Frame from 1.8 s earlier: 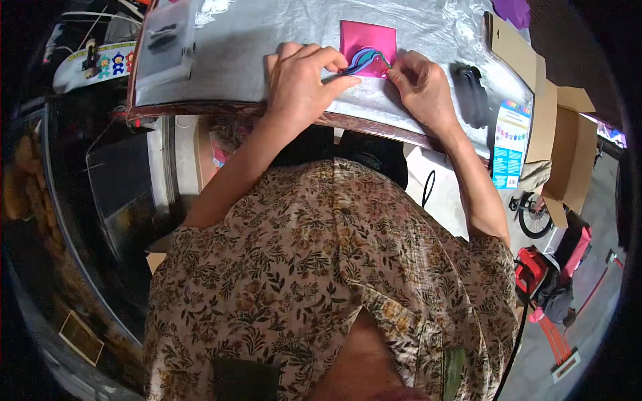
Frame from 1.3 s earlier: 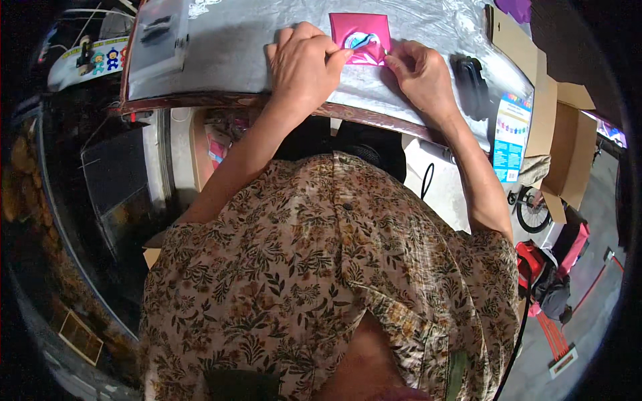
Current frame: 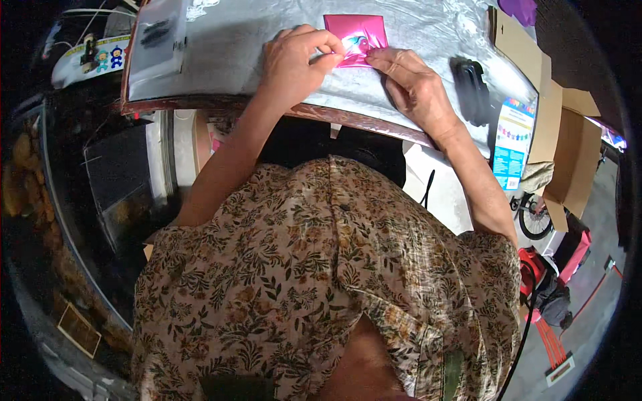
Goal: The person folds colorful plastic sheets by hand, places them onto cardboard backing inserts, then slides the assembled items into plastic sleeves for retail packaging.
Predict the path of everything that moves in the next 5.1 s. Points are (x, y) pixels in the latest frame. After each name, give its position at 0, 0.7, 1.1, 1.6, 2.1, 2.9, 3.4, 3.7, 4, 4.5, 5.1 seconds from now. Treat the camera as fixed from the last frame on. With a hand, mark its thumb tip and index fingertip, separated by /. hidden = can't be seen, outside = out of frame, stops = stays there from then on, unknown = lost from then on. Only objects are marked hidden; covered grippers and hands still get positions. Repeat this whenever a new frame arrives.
folded pink plastic sheet bundle: (355, 39) (356, 27) (376, 28) (383, 34) (381, 43) (384, 45) (392, 49) (415, 23) (512, 75) (544, 143) (531, 145)
cardboard backing card with blue flap: (517, 46) (517, 46) (517, 46) (517, 46) (517, 46) (517, 46) (517, 46) (517, 46) (517, 46) (515, 43) (521, 29)
left hand: (339, 58)/(335, 54) (327, 43)/(329, 40) (348, 5)/(350, 7) (356, 5)/(371, 3) (351, 5)/(361, 6) (385, 20)/(383, 14) (398, 36)/(397, 21) (409, 56)/(407, 39) (453, 82)/(455, 68) (498, 57)/(497, 22) outside
right hand: (391, 76)/(373, 60) (383, 59)/(372, 45) (396, 24)/(389, 18) (405, 23)/(398, 23) (408, 28)/(397, 32) (424, 32)/(412, 40) (409, 40)/(405, 41) (446, 32)/(437, 32) (527, 95)/(524, 88) (546, 165)/(547, 157) (536, 162)/(534, 151)

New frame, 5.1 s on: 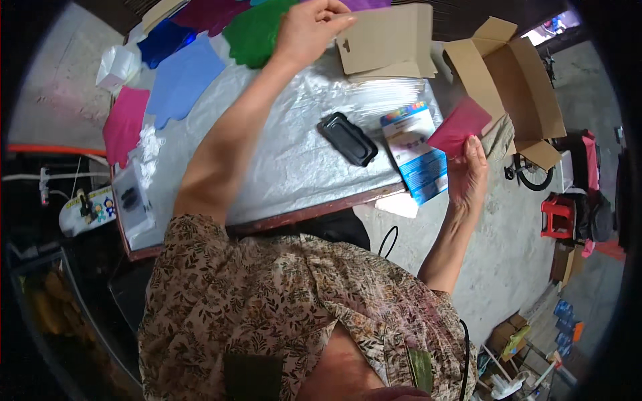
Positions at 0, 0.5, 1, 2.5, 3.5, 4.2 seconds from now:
folded pink plastic sheet bundle: (460, 127) (262, 127) (277, 124) (273, 135) stops
cardboard backing card with blue flap: (382, 39) (261, 133) (265, 131) (264, 141) (252, 143) (249, 146)
left hand: (352, 25)/(341, 17) (230, 124)/(229, 120) (286, 134)/(274, 103) (281, 146)/(275, 114) (285, 148)/(276, 113) (272, 150)/(253, 113)
right hand: (473, 139)/(467, 130) (285, 118)/(286, 121) (291, 115)/(295, 121) (315, 117)/(302, 99) (293, 136)/(280, 113) (293, 131)/(277, 115)

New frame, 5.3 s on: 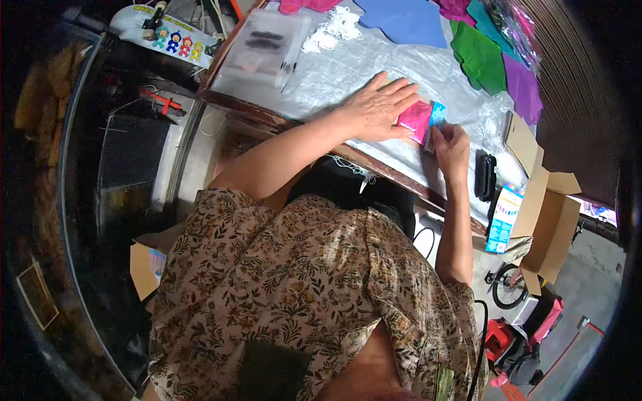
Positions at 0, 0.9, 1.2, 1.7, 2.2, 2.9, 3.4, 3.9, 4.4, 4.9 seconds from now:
folded pink plastic sheet bundle: (415, 119) (427, 121) (434, 125) (439, 134) (436, 138) (457, 146) (451, 147) (462, 152) (452, 161) (440, 154)
cardboard backing card with blue flap: (403, 114) (414, 119) (414, 121) (417, 128) (426, 130) (444, 137) (437, 137) (447, 143) (439, 159) (431, 154)
small white string bundle: (311, 46) (310, 53) (415, 117) hidden hidden hidden hidden hidden hidden hidden
clear plastic sleeve: (264, 48) (264, 48) (264, 48) (264, 48) (264, 48) (267, 52) (267, 62) (342, 96) (381, 120) (377, 128)
left hand: (404, 132)/(416, 94) (312, 58)/(303, 51) (406, 116)/(405, 99) (411, 113)/(404, 83) (424, 137)/(419, 122) (259, 58)/(258, 50) (256, 50)/(253, 47) (375, 69)/(367, 61) (403, 133)/(395, 114) (401, 125)/(395, 115)
right hand: (435, 127)/(441, 127) (443, 130)/(442, 140) (447, 142)/(442, 139) (453, 150)/(448, 144) (454, 153)/(452, 146) (468, 159)/(467, 159) (463, 161)/(462, 154) (472, 172)/(472, 164) (466, 176)/(462, 171) (458, 165)/(454, 166)

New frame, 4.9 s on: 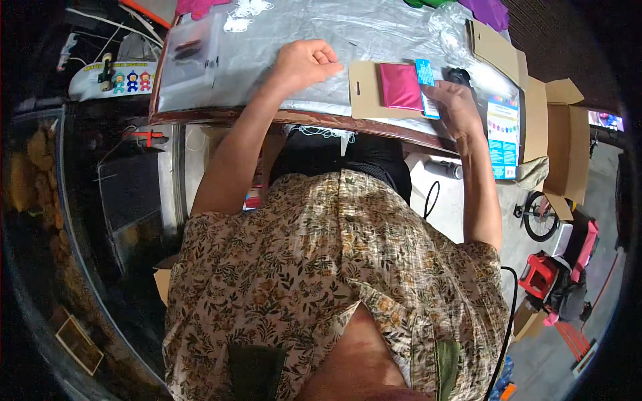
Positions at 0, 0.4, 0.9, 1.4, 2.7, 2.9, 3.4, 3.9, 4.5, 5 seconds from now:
folded pink plastic sheet bundle: (401, 86) (395, 70) (390, 64) (379, 71) (337, 56) (346, 45) (382, 58) (375, 39) (351, 30) (347, 41)
cardboard backing card with blue flap: (391, 89) (387, 76) (379, 66) (370, 71) (325, 58) (333, 47) (364, 52) (357, 27) (336, 18) (333, 27)
clear plastic sleeve: (315, 82) (320, 78) (324, 72) (324, 72) (296, 59) (298, 46) (335, 61) (335, 26) (328, 11) (337, 21)
left hand: (340, 70)/(332, 62) (332, 72)/(326, 64) (346, 76)/(334, 75) (343, 71)/(332, 74) (337, 62)/(328, 66) (347, 73)/(331, 74) (396, 123)/(378, 38) (394, 97)/(363, 40) (348, 56)/(356, 43) (344, 72)/(346, 52)
right hand: (427, 92)/(423, 95) (420, 73)/(415, 73) (410, 68)/(409, 73) (399, 75)/(396, 78) (351, 55)/(360, 66) (368, 54)/(367, 57) (397, 68)/(384, 61) (392, 67)/(383, 66) (374, 51)/(378, 43) (401, 51)/(390, 42)

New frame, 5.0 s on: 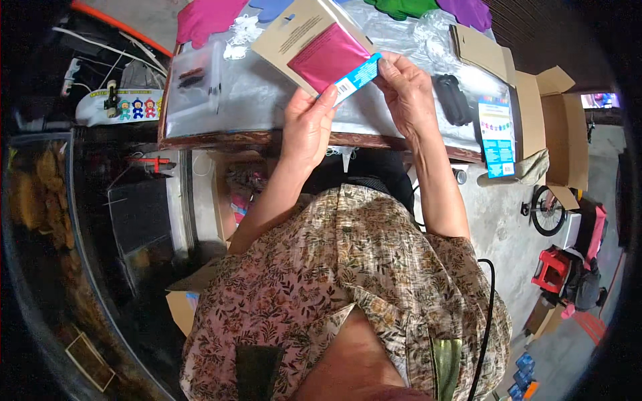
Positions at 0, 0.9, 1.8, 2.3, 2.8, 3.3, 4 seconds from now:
folded pink plastic sheet bundle: (330, 60) (337, 58) (339, 49) (335, 44) (334, 41) (361, 52) (375, 69)
cardboard backing card with blue flap: (316, 48) (325, 48) (326, 38) (324, 35) (324, 33) (347, 46) (360, 63)
clear plastic sleeve: (313, 44) (323, 47) (326, 38) (324, 35) (324, 33) (347, 46) (360, 63)
left hand: (330, 89)/(331, 71) (333, 98)/(344, 88) (339, 94)/(345, 83) (336, 88)/(344, 80) (341, 89)/(349, 80) (285, 45)/(293, 44) (312, 78)/(312, 35)
right hand: (381, 62)/(372, 55) (391, 64)/(393, 65) (393, 62)/(395, 67) (359, 81)/(359, 77) (362, 80)/(360, 78) (404, 79)/(404, 77) (419, 88)/(418, 85)

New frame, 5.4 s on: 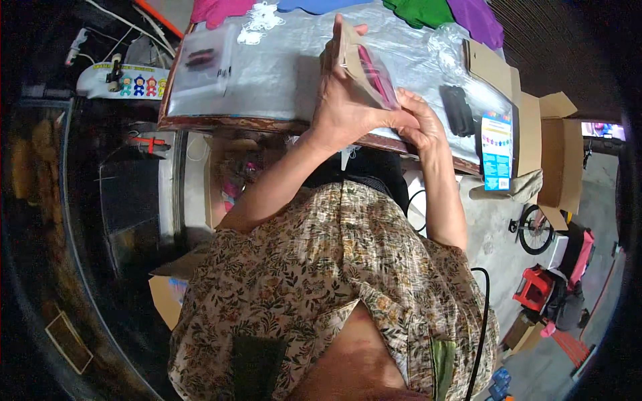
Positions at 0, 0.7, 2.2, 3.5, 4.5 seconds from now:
folded pink plastic sheet bundle: (375, 78) (372, 68) (346, 81) stops
cardboard backing card with blue flap: (362, 69) (358, 68) (338, 81) stops
clear plastic sleeve: (362, 69) (358, 68) (338, 81) stops
left hand: (412, 134)/(350, 26) (345, 77)/(331, 55) (358, 103)/(367, 64) (372, 86)/(367, 77) (375, 96)/(376, 73)
right hand: (397, 92)/(391, 88) (406, 83)/(403, 82) (484, 94)/(484, 84) (399, 74)/(403, 72) (492, 94)/(491, 86)

